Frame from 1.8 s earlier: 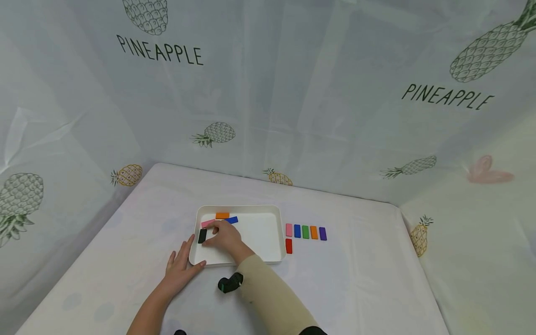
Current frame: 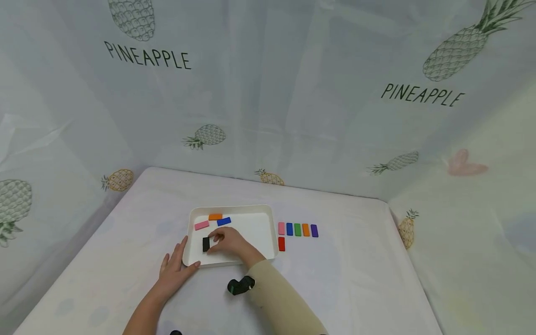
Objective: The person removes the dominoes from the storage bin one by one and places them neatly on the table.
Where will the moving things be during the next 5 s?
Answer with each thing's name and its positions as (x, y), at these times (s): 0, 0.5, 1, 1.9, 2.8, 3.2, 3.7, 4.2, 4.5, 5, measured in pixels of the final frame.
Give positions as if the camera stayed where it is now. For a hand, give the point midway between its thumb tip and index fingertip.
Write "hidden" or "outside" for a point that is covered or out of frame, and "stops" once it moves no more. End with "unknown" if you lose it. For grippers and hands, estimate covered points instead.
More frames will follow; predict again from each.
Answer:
black domino: (206, 244) (216, 243) (233, 239) (266, 236) (289, 243) stops
right hand: (206, 249) (216, 247) (234, 241) (268, 239) (292, 248) stops

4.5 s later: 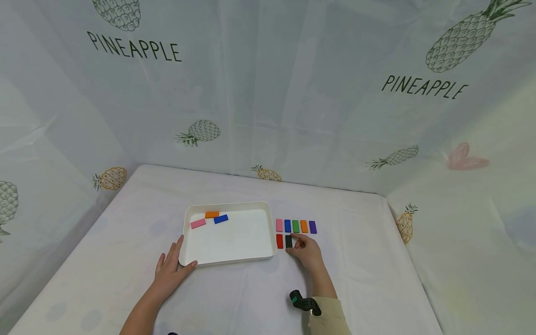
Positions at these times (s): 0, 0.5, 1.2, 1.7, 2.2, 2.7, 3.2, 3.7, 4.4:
right hand: (290, 246) (289, 245) (289, 245) (261, 242) (232, 235) (211, 233) (207, 224) (206, 222) (208, 230)

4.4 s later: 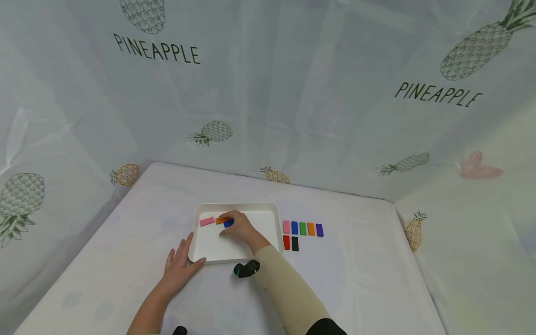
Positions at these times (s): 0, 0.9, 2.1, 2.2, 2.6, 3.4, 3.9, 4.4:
orange domino: (222, 221) (225, 230) (225, 234) (225, 234) (223, 235) (224, 239) (226, 241) (232, 239)
blue domino: (229, 223) (232, 235) (233, 249) stops
right hand: (218, 228) (224, 235) (224, 238) (224, 238) (223, 236) (224, 242) (225, 243) (231, 241)

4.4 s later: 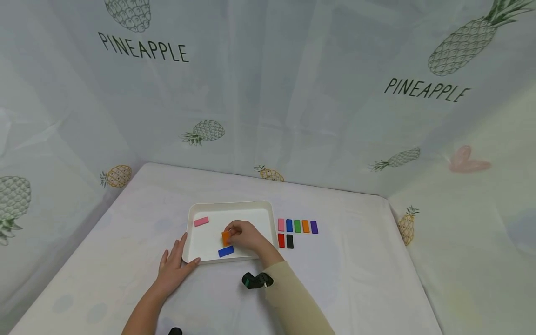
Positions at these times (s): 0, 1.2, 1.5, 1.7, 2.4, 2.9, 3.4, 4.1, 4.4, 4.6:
orange domino: (226, 238) (271, 236) (282, 238) (290, 239) (300, 241) stops
right hand: (225, 240) (271, 237) (283, 240) (292, 240) (303, 243) stops

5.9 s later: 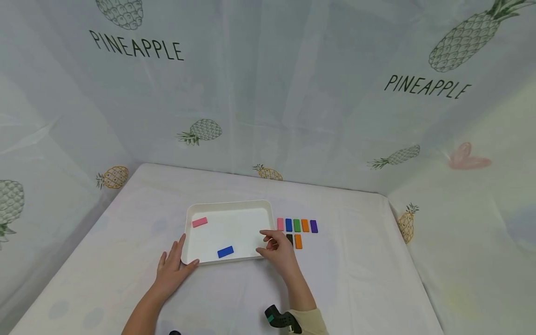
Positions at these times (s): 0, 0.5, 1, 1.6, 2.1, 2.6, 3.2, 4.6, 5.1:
blue domino: (225, 251) (225, 251) (225, 251) (223, 257) (223, 257) (225, 258) (230, 257) (274, 243) (295, 244)
right hand: (259, 244) (230, 251) (222, 257) (220, 262) (219, 264) (222, 270) (229, 265) (275, 246) (296, 247)

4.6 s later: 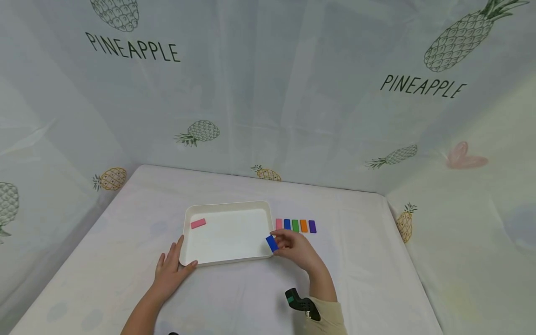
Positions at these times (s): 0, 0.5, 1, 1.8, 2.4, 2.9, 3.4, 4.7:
blue domino: (272, 244) (293, 244) (305, 245) (306, 243) (306, 242) (306, 242) (306, 241) (304, 238)
right hand: (273, 246) (294, 247) (309, 247) (309, 246) (309, 246) (309, 246) (310, 245) (302, 239)

